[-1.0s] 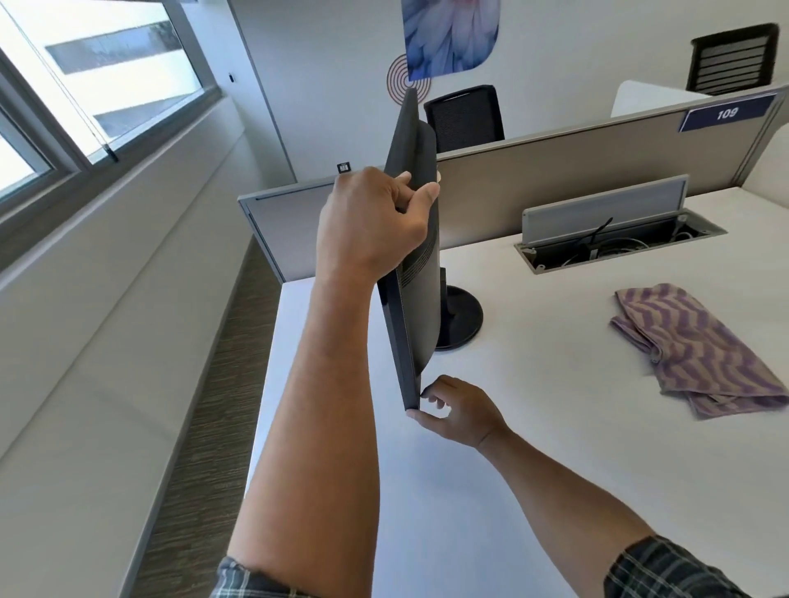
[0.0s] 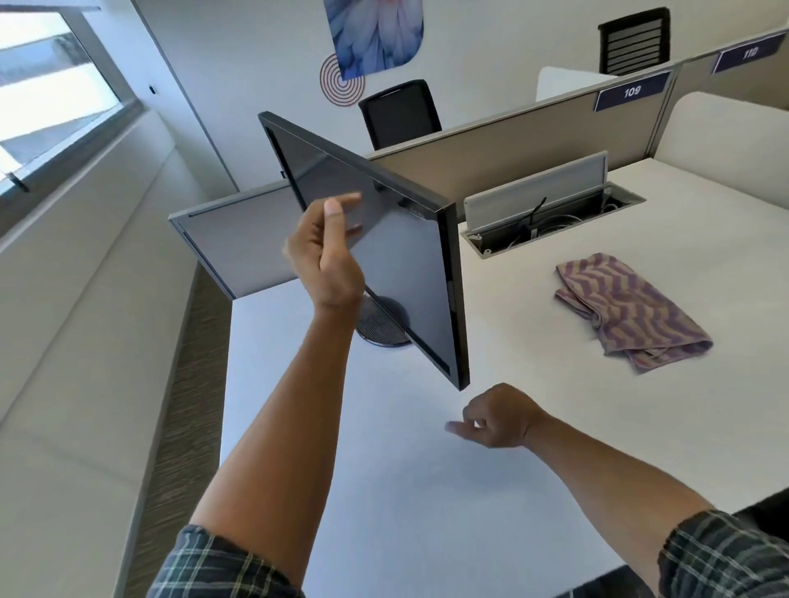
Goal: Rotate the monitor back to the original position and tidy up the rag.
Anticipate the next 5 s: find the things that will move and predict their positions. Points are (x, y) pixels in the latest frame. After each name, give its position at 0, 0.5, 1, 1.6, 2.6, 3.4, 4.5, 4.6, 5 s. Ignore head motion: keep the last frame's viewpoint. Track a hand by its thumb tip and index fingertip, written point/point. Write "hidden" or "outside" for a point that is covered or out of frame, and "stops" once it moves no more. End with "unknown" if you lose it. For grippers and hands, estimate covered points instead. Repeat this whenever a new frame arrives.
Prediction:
black computer monitor: (382, 253) (382, 253) (389, 249) (395, 251) (396, 223) (384, 217) (383, 218) (374, 219) (374, 219)
left hand: (332, 210)/(359, 206) (347, 328)/(357, 325) (352, 343)/(364, 312) (351, 352)/(367, 325) (397, 366)/(403, 334) (428, 357)/(421, 327) (397, 356)/(397, 341) (388, 357)/(392, 349) (439, 343)/(424, 363)
right hand: (451, 419)/(488, 424) (376, 359)/(373, 371) (379, 341)/(378, 348) (389, 350)/(381, 347) (431, 326)/(425, 332) (435, 319)/(434, 326) (430, 323)/(435, 332) (432, 322)/(435, 329) (483, 322)/(504, 332)

